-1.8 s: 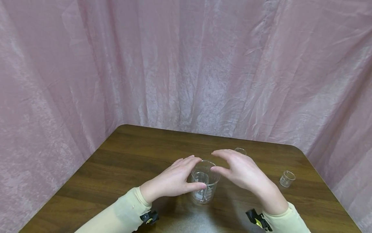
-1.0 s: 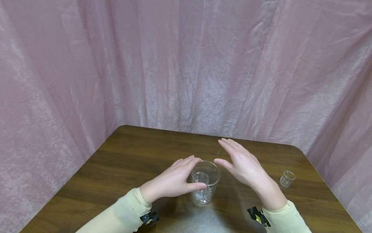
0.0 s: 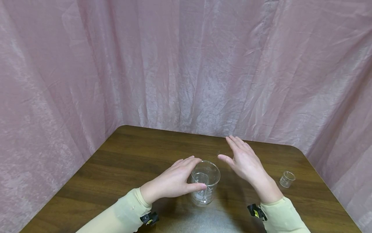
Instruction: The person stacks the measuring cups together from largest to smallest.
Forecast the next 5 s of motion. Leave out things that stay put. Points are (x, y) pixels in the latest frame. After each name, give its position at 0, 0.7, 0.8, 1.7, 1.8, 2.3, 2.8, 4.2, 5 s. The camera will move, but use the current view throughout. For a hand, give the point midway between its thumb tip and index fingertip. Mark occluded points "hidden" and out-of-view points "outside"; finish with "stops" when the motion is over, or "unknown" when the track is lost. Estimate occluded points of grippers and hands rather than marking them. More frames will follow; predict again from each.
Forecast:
right hand: (221, 146) (225, 143) (226, 143) (231, 146) (232, 146) (234, 148) (235, 150) stops

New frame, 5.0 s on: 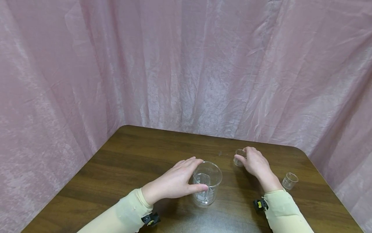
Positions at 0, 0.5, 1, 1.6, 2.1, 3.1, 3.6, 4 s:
small clear glass measuring cup: (240, 157) (240, 156) (238, 155) (236, 155) (235, 154) (232, 154) (231, 154) hidden
right hand: (238, 154) (237, 152) (235, 152) (233, 151) (231, 151) (229, 151) (227, 151) unknown

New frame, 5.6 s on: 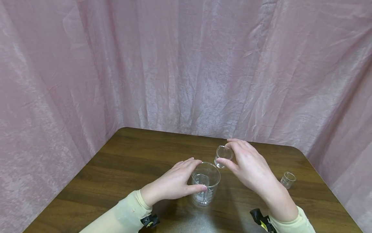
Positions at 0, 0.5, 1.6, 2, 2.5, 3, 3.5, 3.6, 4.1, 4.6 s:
small clear glass measuring cup: (224, 157) (221, 158) (210, 168) (207, 171) (206, 173) (205, 174) (204, 174) (204, 175) (204, 177) (205, 179)
right hand: (219, 153) (217, 156) (204, 166) (202, 168) (201, 170) (200, 172) (200, 172) (199, 172) (200, 174) (201, 175)

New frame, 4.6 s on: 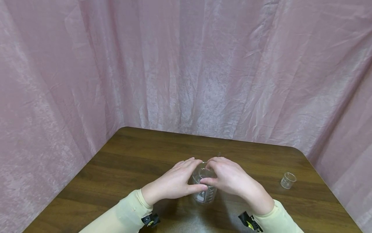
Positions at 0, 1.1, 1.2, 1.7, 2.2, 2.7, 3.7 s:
right hand: (202, 175) (205, 181) (205, 181) (207, 182) (207, 183) (206, 183) (205, 172)

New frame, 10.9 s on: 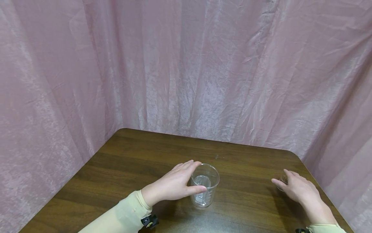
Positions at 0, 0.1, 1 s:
right hand: (276, 174) (277, 174) (282, 179)

